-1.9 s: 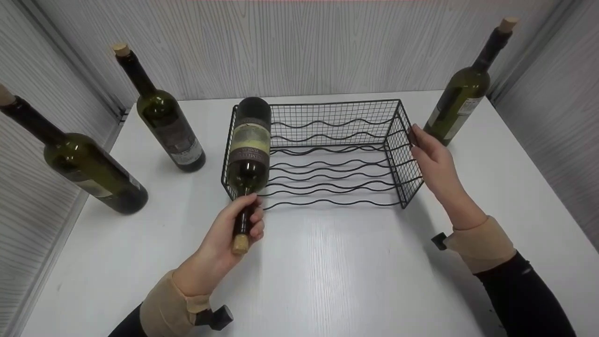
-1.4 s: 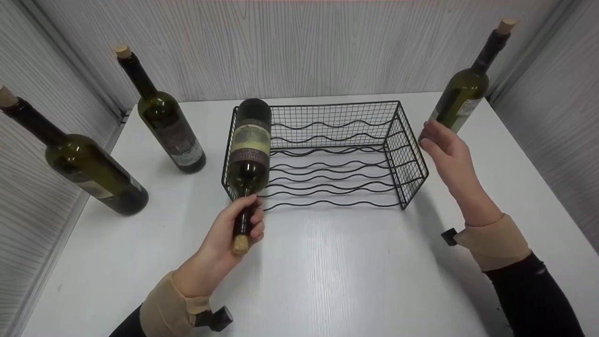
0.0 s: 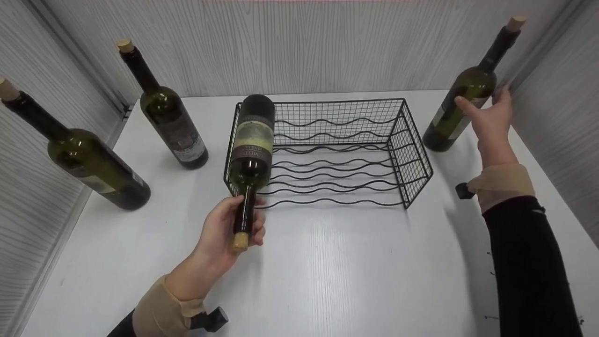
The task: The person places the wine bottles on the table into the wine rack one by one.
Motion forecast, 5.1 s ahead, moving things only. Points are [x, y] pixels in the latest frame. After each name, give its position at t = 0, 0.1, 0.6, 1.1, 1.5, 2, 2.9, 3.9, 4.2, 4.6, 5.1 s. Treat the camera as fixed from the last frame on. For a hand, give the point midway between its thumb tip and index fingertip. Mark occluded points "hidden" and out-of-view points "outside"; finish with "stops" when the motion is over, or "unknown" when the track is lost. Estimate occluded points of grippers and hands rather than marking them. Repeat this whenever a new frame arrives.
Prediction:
green wine bottle with white and dark gray label: [467, 95] [467, 95] [466, 96] [466, 95] [466, 95] [466, 95] [465, 95] [478, 94] [483, 85] [482, 70] [487, 59]
left hand: [249, 195] [248, 196] [235, 197] [228, 190] [213, 170] [222, 169] stops
right hand: [478, 87] [475, 89] [460, 93] [453, 99] [454, 99] [453, 101] [449, 106] [456, 105] [457, 96] [453, 83] [455, 72]

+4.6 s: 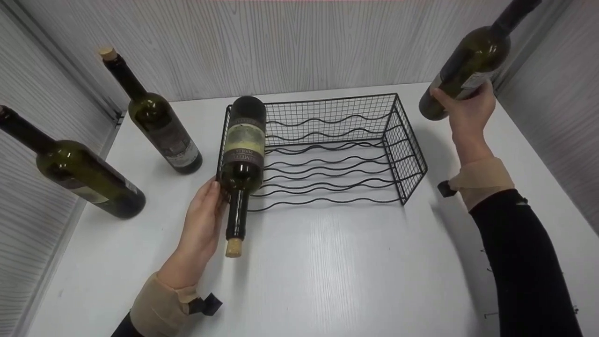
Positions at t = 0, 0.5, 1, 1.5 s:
right hand: [445, 75] [446, 64] [440, 61] [437, 66]

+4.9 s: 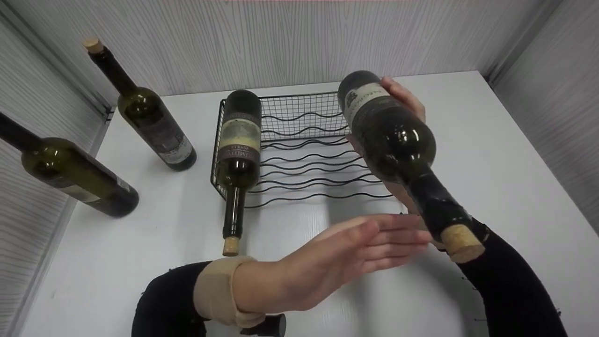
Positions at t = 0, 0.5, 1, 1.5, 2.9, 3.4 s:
green wine bottle with white and dark gray label: [391, 134] [381, 149] [376, 150] [368, 152] [354, 139] [323, 126]
left hand: [397, 219] [421, 210] [418, 215] [396, 222] [367, 221] [341, 210]
right hand: [363, 106] [367, 111] [372, 113] [368, 114] [372, 93] [405, 81]

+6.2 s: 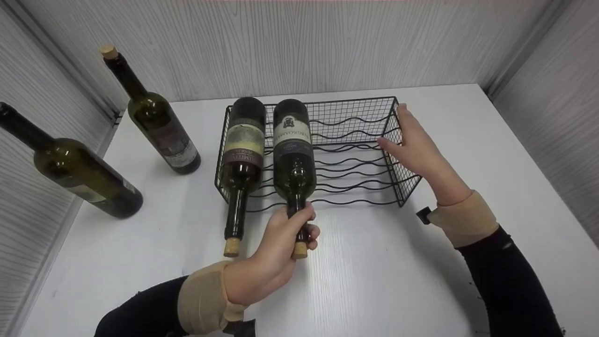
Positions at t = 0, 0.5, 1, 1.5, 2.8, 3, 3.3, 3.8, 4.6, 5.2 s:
left hand: [308, 206] [302, 198] [302, 196] [301, 196] [300, 198] [300, 201] [299, 208] [296, 237] [312, 276] [233, 172]

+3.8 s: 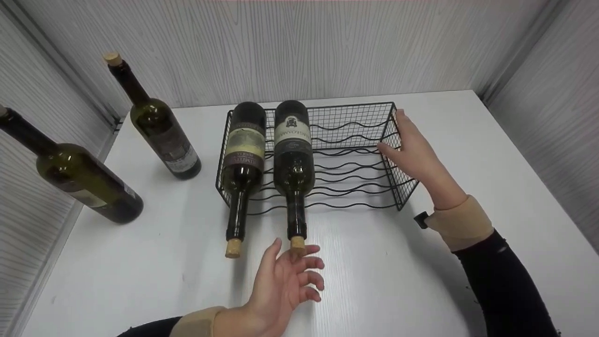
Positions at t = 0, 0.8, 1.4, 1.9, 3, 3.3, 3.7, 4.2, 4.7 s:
left hand: [297, 239] [315, 276] [237, 172] [167, 131] [120, 119] [124, 120] [132, 119] [140, 117] [142, 120]

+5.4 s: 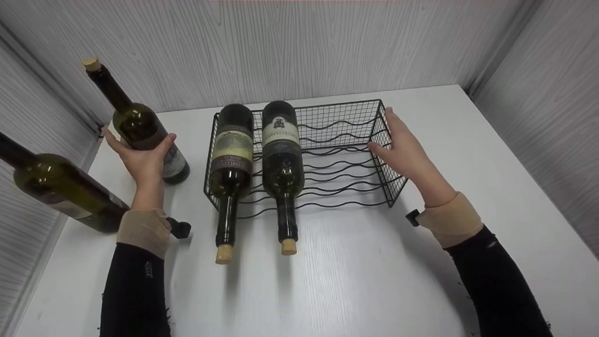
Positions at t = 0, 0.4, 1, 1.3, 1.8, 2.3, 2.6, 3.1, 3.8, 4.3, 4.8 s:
green wine bottle with maroon and gray label: [143, 133] [143, 132] [144, 132] [144, 132] [145, 134] [147, 139] [148, 143] [145, 137] [135, 113] [140, 99] [148, 88]
left hand: [137, 126] [142, 125] [150, 129] [149, 129] [150, 130] [152, 135] [155, 139] [154, 133] [148, 110] [151, 95] [160, 81]

